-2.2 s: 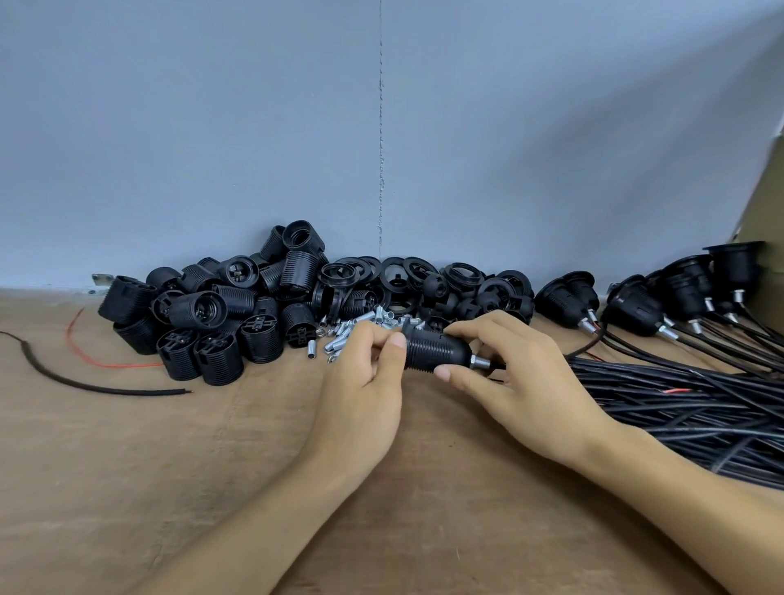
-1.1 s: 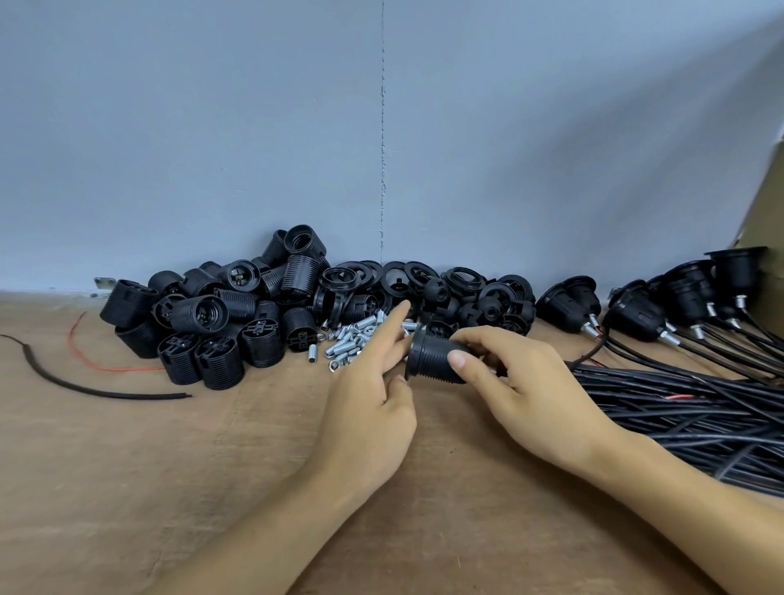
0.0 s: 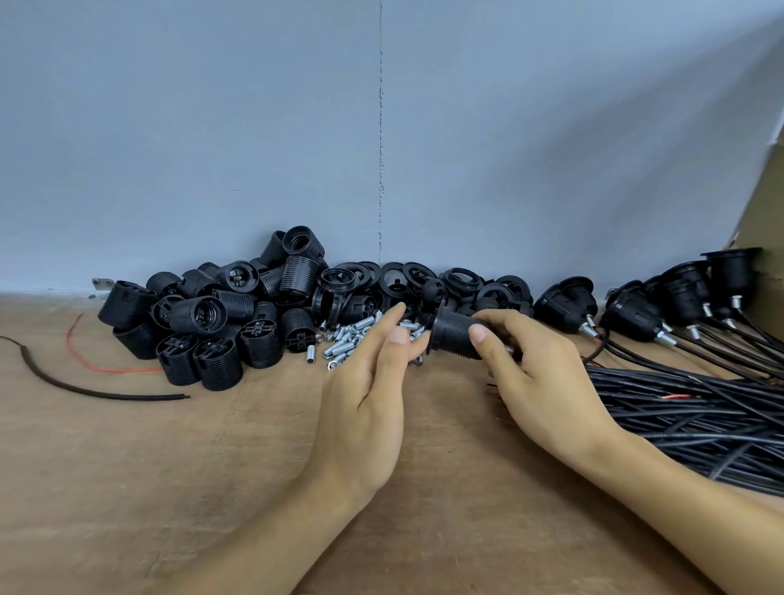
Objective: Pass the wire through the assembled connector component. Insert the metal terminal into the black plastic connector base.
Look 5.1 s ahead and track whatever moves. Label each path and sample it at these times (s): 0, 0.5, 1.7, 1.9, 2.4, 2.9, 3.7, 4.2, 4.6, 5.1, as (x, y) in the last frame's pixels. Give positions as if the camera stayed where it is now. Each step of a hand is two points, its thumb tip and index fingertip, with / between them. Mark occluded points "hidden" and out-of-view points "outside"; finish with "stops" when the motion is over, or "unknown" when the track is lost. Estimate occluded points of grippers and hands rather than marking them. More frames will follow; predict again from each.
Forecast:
black lamp socket with cable: (457, 334) (451, 341) (432, 340) (447, 308) (589, 273) (583, 288) stops
threaded metal tube: hidden hidden hidden hidden hidden hidden hidden hidden (427, 373) (429, 389)
left hand: (402, 331)/(418, 306) (387, 325)/(412, 306) (416, 331)/(428, 329) (426, 336)/(422, 312) (425, 340)/(434, 328) (436, 396)/(448, 385) (372, 364)/(381, 345) (388, 369)/(393, 342) (430, 379)/(430, 368) (431, 388)/(427, 383)
right hand: (478, 329)/(469, 317) (467, 341)/(464, 320) (451, 349)/(444, 317) (472, 315)/(470, 280) (586, 305)/(605, 278) (479, 331)/(476, 305) (428, 374)/(413, 337) (426, 373)/(413, 335) (425, 379)/(406, 351) (436, 394)/(420, 385)

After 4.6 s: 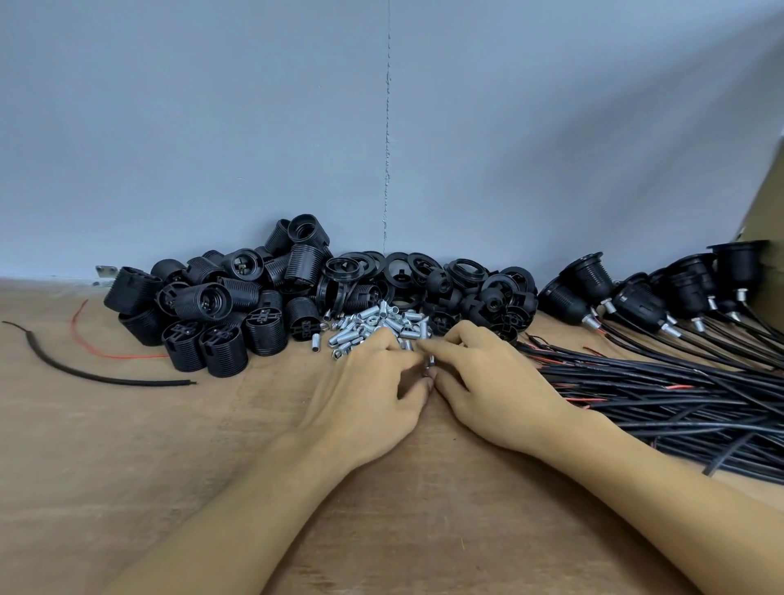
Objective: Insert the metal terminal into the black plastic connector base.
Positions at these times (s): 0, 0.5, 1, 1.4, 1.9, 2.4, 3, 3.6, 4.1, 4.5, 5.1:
threaded metal tube: (431, 362) (434, 378) (444, 379) (439, 351) (441, 346) (442, 347) (443, 349) stops
small metal nut: (430, 372) (431, 365) (431, 357) (432, 350) (430, 347) (431, 348) (433, 349) hidden hidden hidden (429, 349)
left hand: (435, 367)/(434, 357) (436, 376)/(431, 372) (433, 376)/(433, 381) (425, 341)/(433, 344) (426, 352)/(429, 337) (427, 348)/(437, 342) (430, 351)/(437, 346) (432, 357)/(436, 344) (432, 361)/(432, 345) (432, 362)/(433, 342) (438, 360)/(430, 328)
right hand: (430, 367)/(411, 340) (441, 382)/(425, 373) (444, 377)/(438, 374) (443, 354)/(430, 347) (447, 351)/(439, 336) (447, 352)/(441, 338) (444, 355)/(436, 344) (446, 343)/(449, 373) (445, 345)/(448, 358) (445, 347)/(449, 369) (446, 347)/(446, 363)

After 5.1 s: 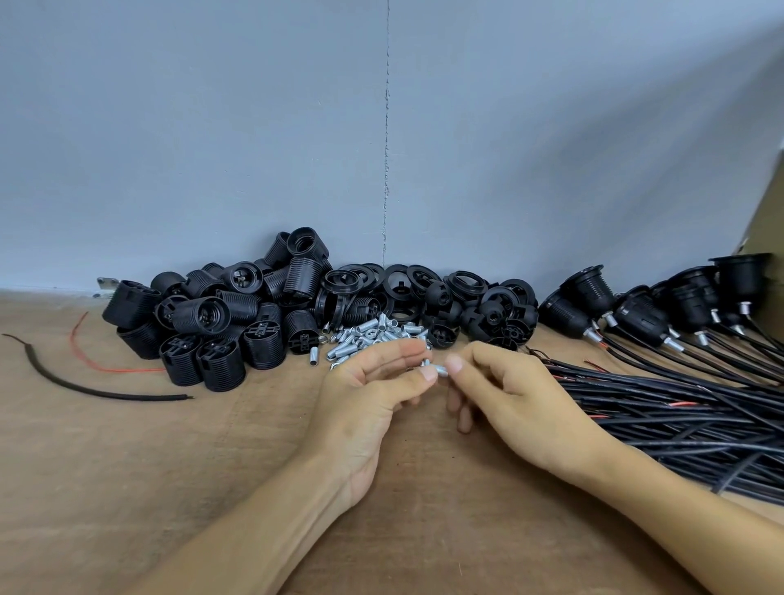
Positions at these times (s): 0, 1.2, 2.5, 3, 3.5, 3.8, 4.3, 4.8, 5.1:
threaded metal tube: (437, 369) (438, 363) (433, 369) (414, 365) (422, 353) (422, 360) stops
black plastic connector cap: hidden hidden (474, 345) (466, 349) (460, 352) (451, 374) (448, 356) (448, 362) (449, 365)
left hand: (436, 377)/(429, 343) (438, 373)/(429, 345) (438, 370)/(430, 351) (428, 375)/(417, 359) (417, 355)/(429, 342) (415, 361)/(414, 344) (419, 361)/(420, 356) (422, 367)/(424, 363) (425, 374)/(425, 362)
right hand: (445, 363)/(445, 378) (442, 368)/(439, 362) (439, 383)/(434, 365) (454, 359)/(438, 317) (457, 359)/(446, 324) (444, 379)/(444, 367) (459, 355)/(452, 332) (454, 359)/(449, 337) (453, 344)/(437, 353)

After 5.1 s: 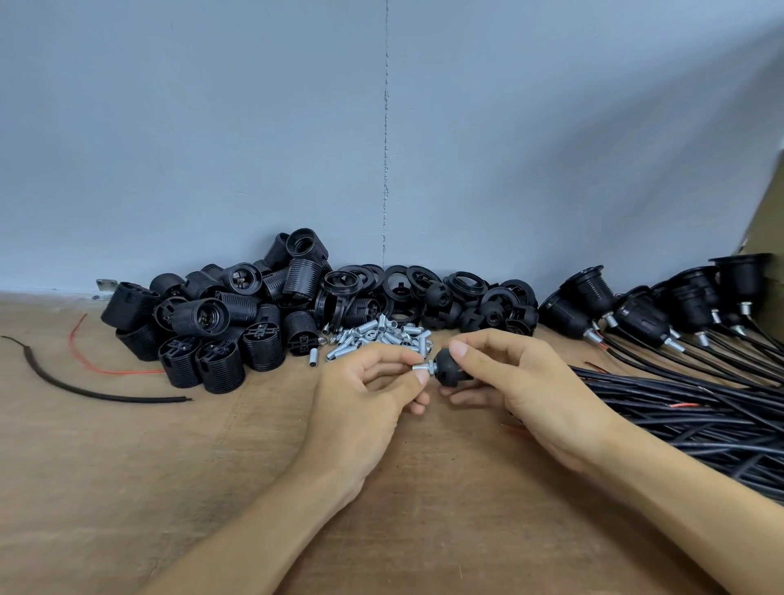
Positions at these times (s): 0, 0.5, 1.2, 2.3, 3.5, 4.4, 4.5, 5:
threaded metal tube: (423, 367) (423, 363) (417, 357) (424, 366) (428, 374) (426, 370) (428, 371) (451, 383)
black plastic connector cap: (448, 367) (450, 362) (437, 355) (443, 365) (446, 376) (444, 370) (444, 371) (464, 378)
left hand: (425, 376)/(424, 364) (422, 371)/(425, 359) (413, 364)/(419, 357) (419, 367)/(427, 366) (422, 371)/(430, 375) (419, 369)/(427, 376) (418, 367)/(427, 376) (445, 383)/(452, 393)
right hand: (453, 345)/(437, 354) (458, 326)/(448, 397) (454, 329)/(477, 420) (444, 350)/(440, 368) (444, 347)/(439, 364) (444, 353)/(433, 352) (440, 362)/(430, 356) (452, 335)/(454, 370)

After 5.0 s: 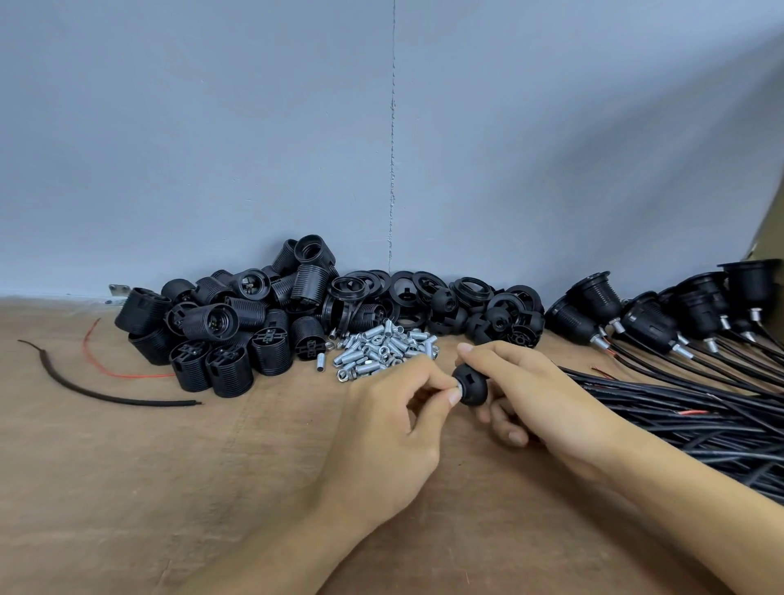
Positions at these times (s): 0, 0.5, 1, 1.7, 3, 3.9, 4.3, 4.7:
threaded metal tube: (457, 389) (440, 387) (439, 396) hidden (412, 394) hidden hidden (392, 374)
black plastic connector cap: (470, 384) (454, 375) (451, 379) (467, 406) (417, 378) (408, 364) (410, 373) (413, 365)
black cable with red lead: hidden hidden (601, 451) (580, 438) (479, 385) (490, 348) (514, 354) (525, 363)
left hand: (451, 388)/(459, 399) (439, 395)/(433, 402) (446, 399)/(466, 370) (464, 424)/(473, 402) (430, 358)/(409, 370) (437, 362)/(424, 353) (441, 362)/(438, 366) (441, 360)/(420, 341)
right hand: (458, 341)/(460, 376) (493, 311)/(472, 333) (566, 464)/(556, 442) (573, 426)/(556, 432) (444, 397)/(452, 370) (473, 340)/(474, 375) (498, 331)/(472, 339) (505, 338)/(490, 347)

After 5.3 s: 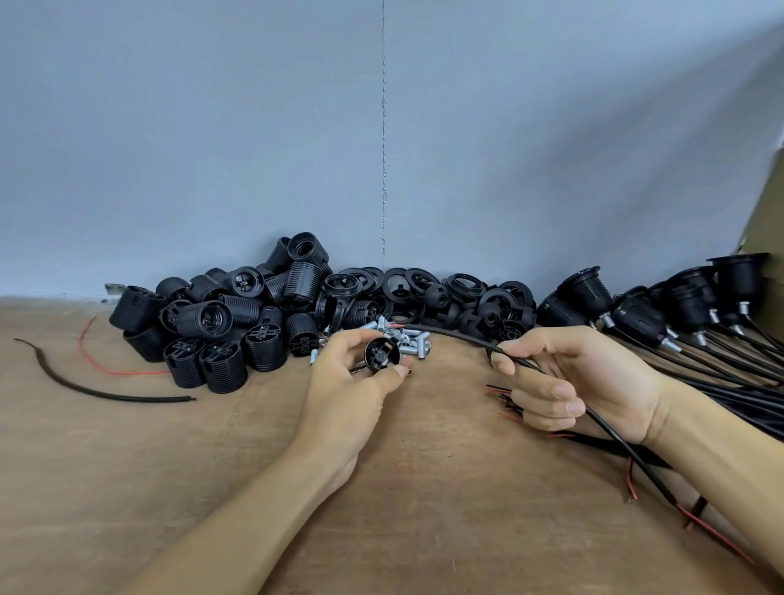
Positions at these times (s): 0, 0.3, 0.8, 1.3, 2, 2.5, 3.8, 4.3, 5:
threaded metal tube: (359, 366) (358, 362) (364, 359) hidden hidden hidden (471, 347) (453, 360) (454, 391)
small metal nut: hidden hidden hidden hidden hidden hidden (465, 351) (447, 362) (448, 391)
black plastic connector cap: (382, 355) (383, 353) (390, 353) (419, 368) (434, 364) (435, 365) (453, 359) (432, 365) (434, 389)
black cable with red lead: (539, 371) (537, 386) (536, 399) (514, 403) (447, 370) (368, 331) (517, 320) (516, 348) (536, 371)
left hand: (405, 372)/(386, 333) (404, 371)/(384, 332) (407, 370)/(399, 333) (426, 382)/(443, 344) (418, 373)/(433, 326) (417, 381)/(445, 334) (451, 383)/(448, 330) (414, 383)/(440, 344) (406, 402)/(430, 362)
right hand: (502, 354)/(506, 376) (489, 372)/(486, 394) (482, 387)/(478, 411) (464, 395)/(460, 420) (467, 349)/(442, 371) (455, 387)/(426, 370) (489, 309)/(460, 329) (525, 326)/(511, 356) (428, 408)/(412, 357)

